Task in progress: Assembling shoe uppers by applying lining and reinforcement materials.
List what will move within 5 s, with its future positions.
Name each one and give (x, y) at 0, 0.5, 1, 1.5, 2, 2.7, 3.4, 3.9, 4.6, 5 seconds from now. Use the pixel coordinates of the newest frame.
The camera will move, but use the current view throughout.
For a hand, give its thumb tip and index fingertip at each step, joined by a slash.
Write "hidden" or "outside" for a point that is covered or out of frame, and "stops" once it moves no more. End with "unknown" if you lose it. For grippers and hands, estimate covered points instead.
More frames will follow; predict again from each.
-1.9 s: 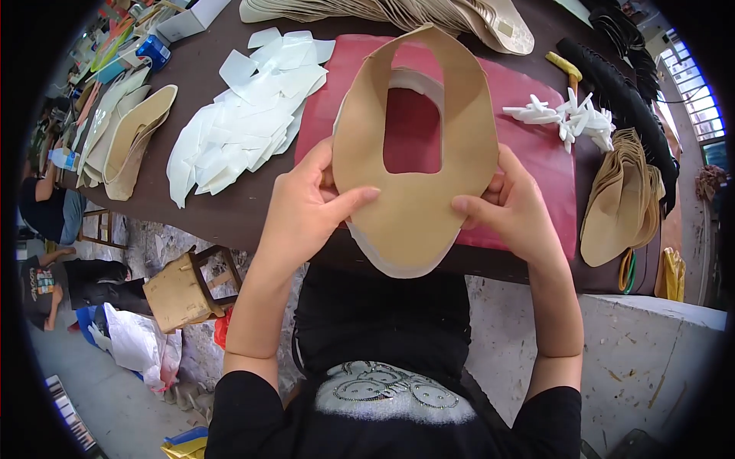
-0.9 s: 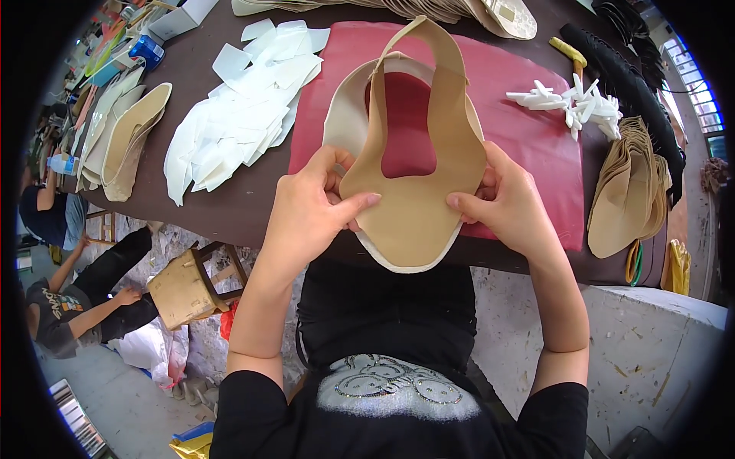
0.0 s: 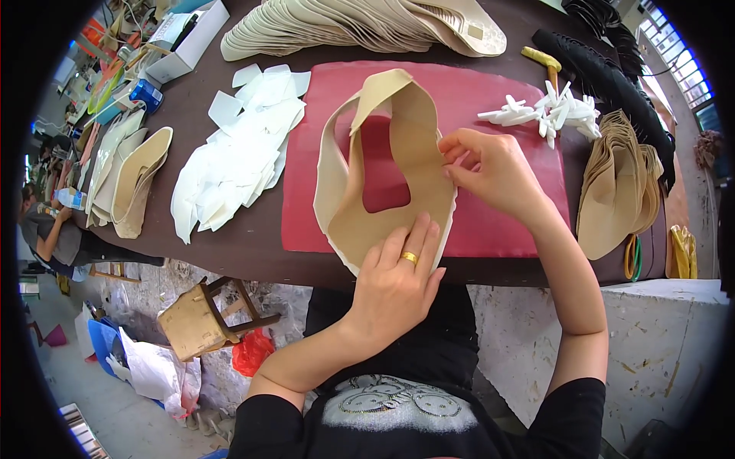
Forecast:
beige shoe upper with tan lining: (413, 184) (420, 168) (381, 181) (384, 172) (367, 159) (412, 127) (508, 114) (497, 139) (512, 147) (506, 140)
left hand: (433, 267)/(435, 225) (443, 242)/(441, 196) (428, 248)/(435, 207) (445, 203)/(447, 170) (445, 186)/(446, 160) (464, 176)/(464, 146) (455, 159)/(450, 164) (466, 167)/(470, 157) (465, 166)/(473, 149) (446, 165)/(447, 157)
right hand: (457, 175)/(445, 161) (454, 154)/(446, 142) (468, 142)/(455, 127) (476, 147)/(473, 136) (475, 145)/(475, 141) (493, 128)/(492, 121) (504, 144)/(518, 156) (502, 162)/(512, 166) (517, 157)/(527, 161) (521, 173)/(529, 164)

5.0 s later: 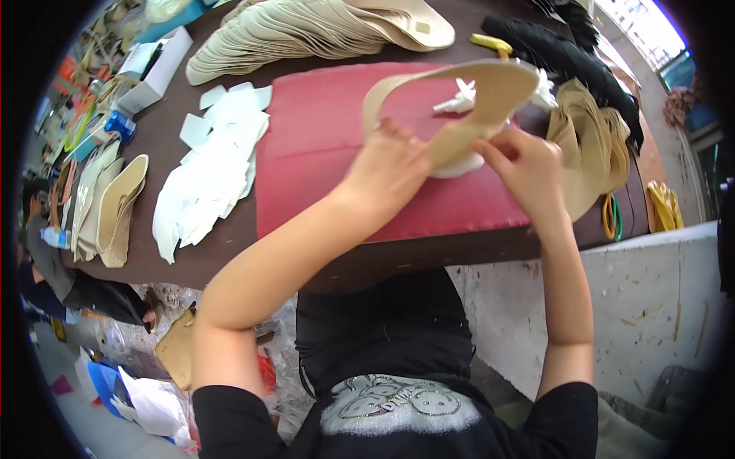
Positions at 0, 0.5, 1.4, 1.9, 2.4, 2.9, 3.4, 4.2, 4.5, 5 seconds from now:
beige shoe upper with tan lining: (465, 126) (308, 194) (297, 177) (316, 178) (326, 173) (324, 175) (317, 165) (329, 172) (363, 142) (365, 141)
left hand: (410, 159)/(411, 151) (255, 237)/(260, 199) (272, 222)/(274, 205) (305, 234)/(304, 193) (335, 223)/(327, 179) (326, 240)/(323, 199) (316, 236)/(314, 198) (309, 229)/(317, 198) (262, 203)/(276, 184) (289, 210)/(301, 209)
right hand: (483, 155)/(491, 146) (358, 227)/(327, 197) (351, 185)/(334, 174) (370, 182)/(355, 172) (374, 186)/(358, 175) (354, 164)/(365, 143) (374, 205)/(359, 150) (398, 191)/(384, 153) (363, 186)/(352, 155) (332, 206)/(323, 190)

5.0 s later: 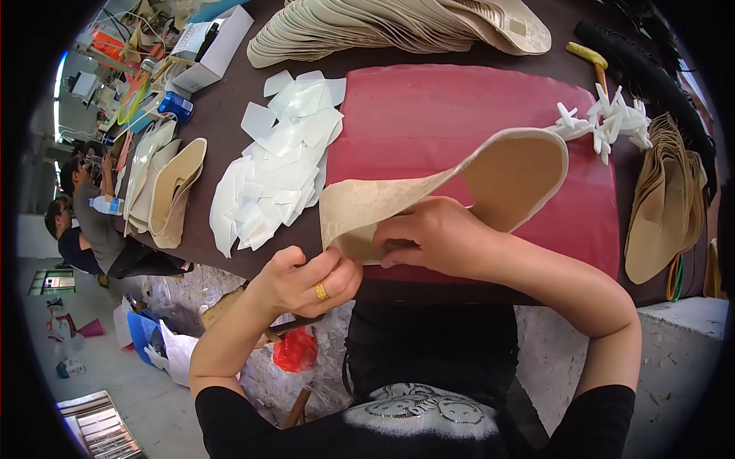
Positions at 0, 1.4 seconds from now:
beige shoe upper with tan lining: (442, 186) (398, 146)
left hand: (346, 261)/(359, 263) (340, 286)/(351, 269)
right hand: (395, 259)/(387, 239) (423, 282)/(408, 264)

